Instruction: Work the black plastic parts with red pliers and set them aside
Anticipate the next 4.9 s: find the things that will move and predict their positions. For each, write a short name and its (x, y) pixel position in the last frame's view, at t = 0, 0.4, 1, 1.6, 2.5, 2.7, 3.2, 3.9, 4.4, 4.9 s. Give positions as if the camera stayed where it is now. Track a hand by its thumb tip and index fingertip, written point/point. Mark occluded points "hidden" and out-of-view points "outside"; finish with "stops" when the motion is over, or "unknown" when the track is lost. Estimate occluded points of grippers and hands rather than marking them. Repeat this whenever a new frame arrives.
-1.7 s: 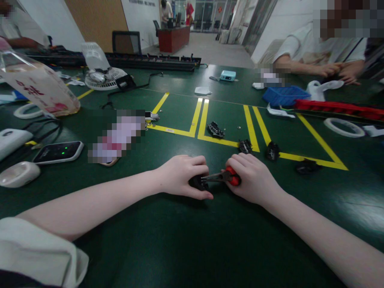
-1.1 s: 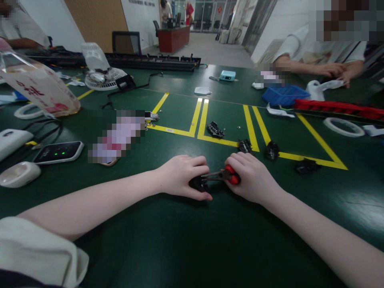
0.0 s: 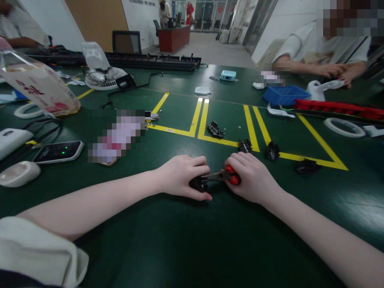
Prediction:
left hand: (211, 200)/(205, 178) (211, 200)/(204, 178) (210, 200)/(205, 178) (211, 200)/(204, 178) (212, 199)/(206, 175) (211, 196)/(215, 165) (212, 194)/(214, 165) (208, 203)/(218, 166) (207, 206)/(222, 168) (210, 206)/(210, 180)

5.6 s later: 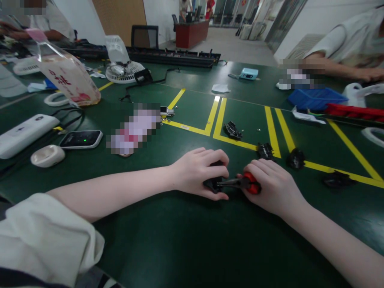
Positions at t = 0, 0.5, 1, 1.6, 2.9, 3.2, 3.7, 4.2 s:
red-handled needle-nose pliers: (247, 182) (251, 176) (253, 173) (254, 171) (260, 168) (261, 174) (264, 198) (272, 199)
black plastic part: (214, 181) (215, 173) (216, 171) (217, 172) (220, 182) (219, 183) (217, 183) (216, 181)
left hand: (227, 197)/(223, 176) (226, 187)/(226, 166) (227, 182)/(222, 163) (229, 189)/(219, 171) (226, 188)/(229, 189) (225, 185)/(225, 186) (221, 180)/(223, 183) (222, 183)/(227, 172)
right hand: (243, 179)/(244, 179) (247, 174)/(249, 173) (251, 169)/(254, 169) (250, 171)/(250, 168) (258, 171)/(257, 165) (247, 177)/(252, 171) (258, 206)/(262, 185) (281, 217)/(298, 180)

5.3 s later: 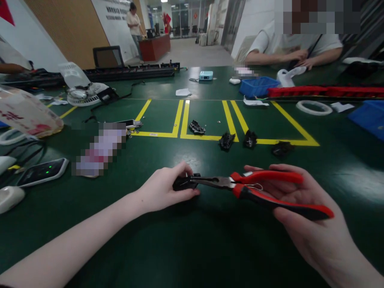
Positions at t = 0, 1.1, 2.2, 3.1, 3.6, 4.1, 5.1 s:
red-handled needle-nose pliers: (249, 187) (242, 196) (254, 196) (244, 205) (249, 204) (252, 204) hidden
black plastic part: (186, 182) (184, 196) (192, 193) (188, 206) stops
left hand: (196, 191)/(191, 179) (197, 209)/(190, 199) (198, 201)/(202, 190) (196, 244)/(203, 191) (196, 245)/(201, 189) (197, 243)/(203, 193) (193, 242)/(201, 191)
right hand: (264, 200)/(270, 166) (259, 209)/(265, 176) (266, 215)/(290, 182) (262, 245)/(280, 167) (276, 239)/(278, 177) (280, 233)/(277, 184) unknown

